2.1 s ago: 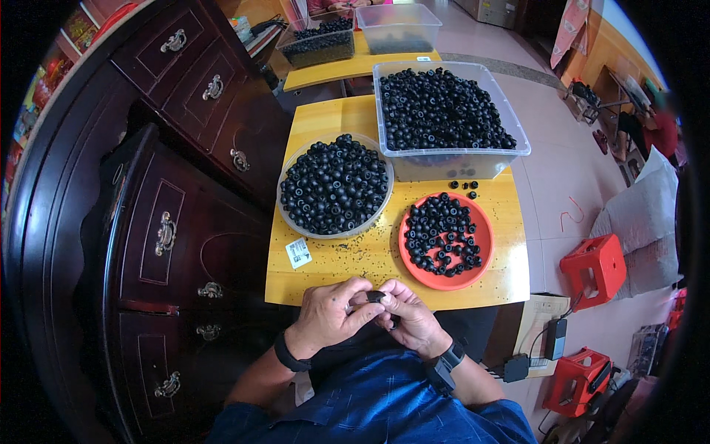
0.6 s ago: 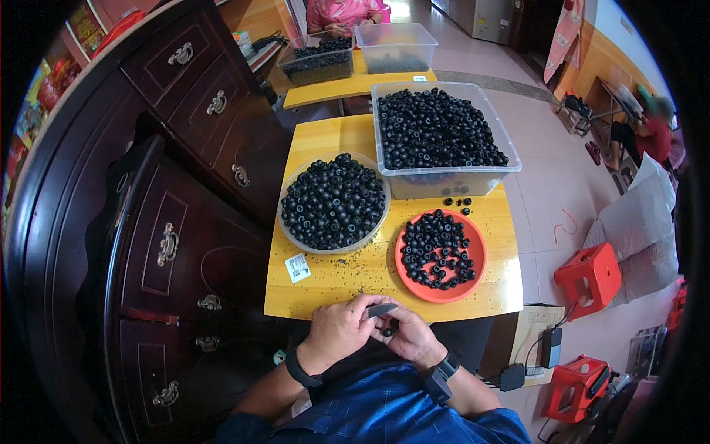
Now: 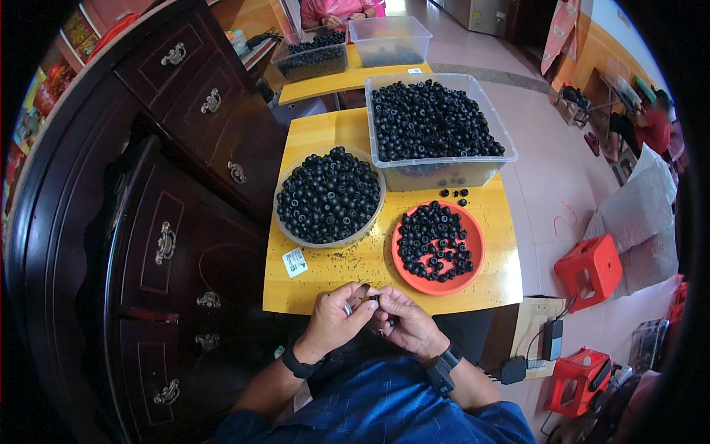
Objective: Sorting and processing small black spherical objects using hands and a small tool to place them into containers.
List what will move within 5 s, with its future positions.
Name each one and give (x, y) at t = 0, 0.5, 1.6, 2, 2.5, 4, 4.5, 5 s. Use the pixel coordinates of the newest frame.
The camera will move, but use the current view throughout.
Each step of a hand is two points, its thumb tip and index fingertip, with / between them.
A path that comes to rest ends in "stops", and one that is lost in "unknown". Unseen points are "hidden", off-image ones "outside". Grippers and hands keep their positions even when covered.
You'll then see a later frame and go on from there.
small metal knife: (357, 294) (358, 308) (364, 303) (371, 304) (360, 302) (369, 297) (380, 312) (352, 302)
left hand: (375, 303)/(374, 294) (383, 311)/(380, 294) (380, 320)/(361, 307) (382, 318)/(362, 310) (376, 310)/(368, 302) (371, 304)/(368, 288) (376, 314)/(378, 302) (370, 313)/(373, 301)
right hand: (384, 296)/(378, 297) (388, 294)/(381, 295) (389, 298)/(377, 301) (386, 300)/(376, 303) (387, 296)/(377, 302) (388, 287)/(368, 286) (385, 292)/(363, 288) (382, 299)/(372, 298)

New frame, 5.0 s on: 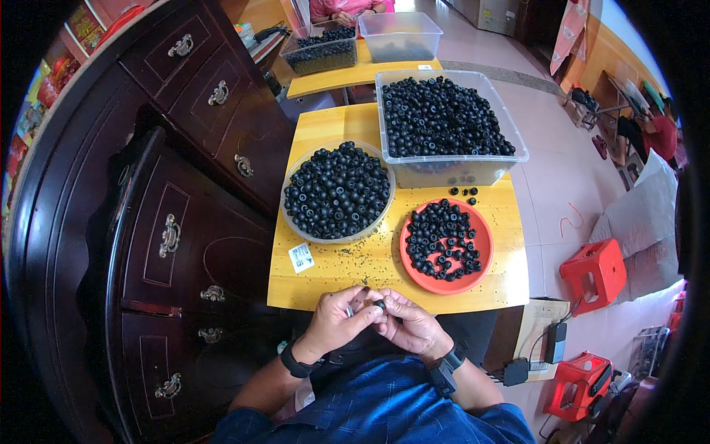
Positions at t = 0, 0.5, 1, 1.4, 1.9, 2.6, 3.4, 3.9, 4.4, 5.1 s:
small metal knife: (358, 299) (357, 294) (372, 298) (375, 298) (374, 296) (303, 195) (384, 307) (374, 311) (367, 307) (349, 311)
black plastic bead: hidden hidden hidden hidden hidden (394, 316) hidden hidden (380, 302) (378, 316)
left hand: (377, 311)/(380, 298) (373, 299)/(370, 292) (384, 311)/(366, 296) (385, 310)/(363, 303) (386, 308)/(371, 301) (316, 210)/(304, 200) (380, 309)/(380, 297) (376, 305)/(380, 288) (381, 308)/(378, 293) (374, 309)/(375, 310)
right hand: (389, 297)/(379, 296) (391, 295)/(384, 295) (390, 298)/(388, 298) (391, 298)/(391, 296) (395, 292)/(392, 293) (385, 296)/(376, 293) (394, 287)/(371, 285) (387, 293)/(374, 291) (388, 291)/(374, 296) (389, 304)/(376, 317)

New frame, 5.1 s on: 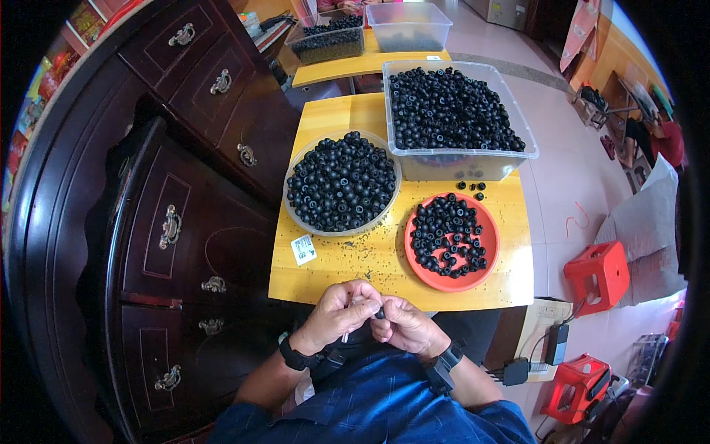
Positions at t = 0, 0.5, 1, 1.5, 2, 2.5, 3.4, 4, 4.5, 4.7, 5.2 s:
small metal knife: (351, 306) (351, 296) (355, 295) (356, 294) (370, 299) (374, 301) (357, 300) (330, 241) (304, 160) (317, 187) (411, 219)
black plastic bead: (379, 313) (378, 311) (374, 306) (377, 302) (378, 306) (380, 303) (377, 298) hidden hidden hidden hidden
left hand: (375, 306)/(376, 306) (374, 308)/(378, 303) (372, 310)/(373, 302) (371, 305)/(373, 295) (377, 313)/(359, 295) (378, 309)/(356, 301) (377, 304)/(372, 294) (346, 246)/(339, 234) (315, 170)/(303, 164) (340, 205)/(335, 194) (412, 231)/(408, 208)
right hand: (392, 300)/(377, 313) (390, 299)/(373, 308) (389, 293)/(374, 306) (389, 291)/(377, 301) (387, 291)/(383, 300) (388, 288)/(386, 296) (388, 287)/(383, 299) (422, 278)/(417, 273) (437, 220)/(447, 192) (429, 224)/(436, 198) (452, 254)/(458, 228)

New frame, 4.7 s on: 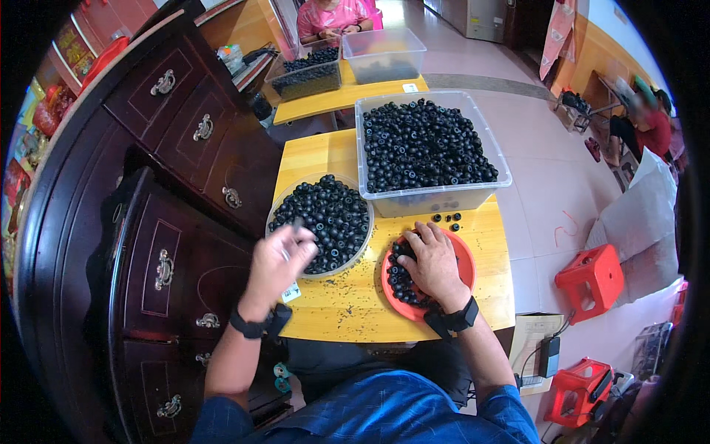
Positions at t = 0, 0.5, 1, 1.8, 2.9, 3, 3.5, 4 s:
small metal knife: (293, 232) (388, 253) (420, 263) (379, 268) (378, 269) (378, 269) (375, 271) (366, 280)
left hand: (315, 248)/(311, 237) (389, 265)/(384, 243) (406, 270)/(409, 256) (384, 284)/(379, 268) (383, 283)/(379, 266) (382, 283)/(379, 266) (379, 284)/(377, 268) (373, 295)/(368, 275)
right hand: (406, 257)/(411, 231) (429, 285)/(433, 260) (428, 283)/(439, 254) (396, 293)/(397, 275) (393, 285)/(398, 276) (392, 285)/(399, 277) (387, 281)/(398, 274) (390, 276)/(400, 270)

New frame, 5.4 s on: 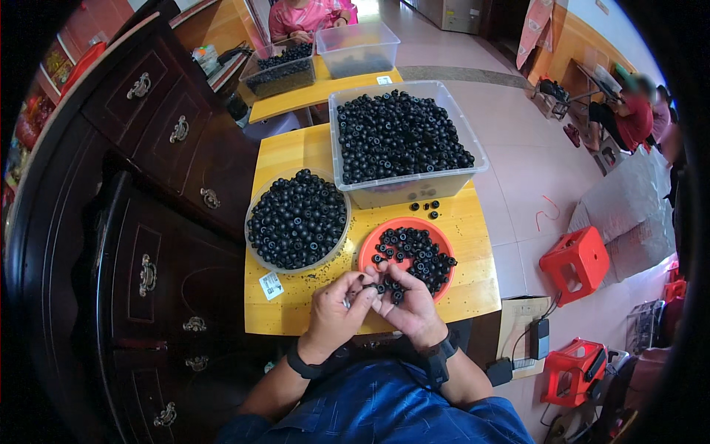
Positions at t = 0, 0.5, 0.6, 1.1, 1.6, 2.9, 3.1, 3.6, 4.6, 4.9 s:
small metal knife: (355, 292) (341, 287) (343, 293) (339, 300) (346, 285) (356, 287) (356, 285) (358, 290) (295, 199) (317, 251)
handful of black plastic beads: (392, 290) (383, 297) (382, 307) (375, 308) (379, 302) (377, 310) (377, 307) (374, 309) (363, 298) (360, 297)
left hand: (372, 292)/(370, 283) (362, 289)/(364, 282) (362, 295)/(366, 286) (358, 295)/(355, 288) (347, 300)/(340, 295) (367, 301)/(347, 293) (366, 299)/(346, 294) (359, 300)/(344, 299) (302, 217)/(294, 212) (321, 262)/(314, 253)
right hand: (397, 264)/(382, 264) (380, 280)/(361, 281) (380, 284)/(358, 289) (368, 281)/(350, 291) (378, 274)/(364, 279) (371, 282)/(362, 289) (371, 281)/(362, 287) (367, 281)/(361, 286) (365, 274)/(353, 281) (368, 271)/(349, 274)

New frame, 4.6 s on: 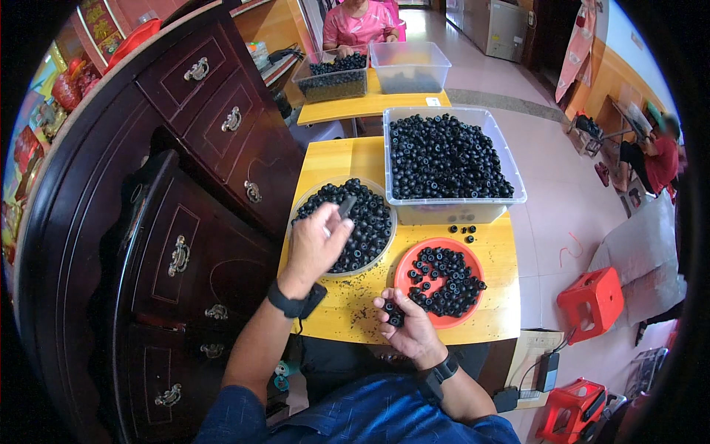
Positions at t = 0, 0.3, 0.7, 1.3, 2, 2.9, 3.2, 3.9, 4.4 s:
small metal knife: (344, 209) (358, 261) (379, 317) (379, 318) (355, 305) (352, 302) (363, 305) (368, 308) (355, 303)
handful of black plastic beads: (394, 313) (391, 312) (382, 327) (380, 330) (380, 326) (383, 326) (380, 328) stops
left hand: (349, 227)/(341, 221) (361, 272)/(355, 263) (371, 321)/(372, 306) (367, 320)/(366, 310) (368, 311)/(371, 302) (361, 312)/(353, 299) (370, 317)/(355, 307) (371, 317)/(355, 312) (368, 313)/(368, 307)
right hand: (399, 290)/(387, 295) (402, 287)/(384, 288) (381, 300)/(360, 299) (378, 303)/(356, 303) (380, 302)/(365, 304) (383, 296)/(375, 307) (377, 300)/(368, 306) (378, 300)/(372, 306) (379, 299)/(366, 307)

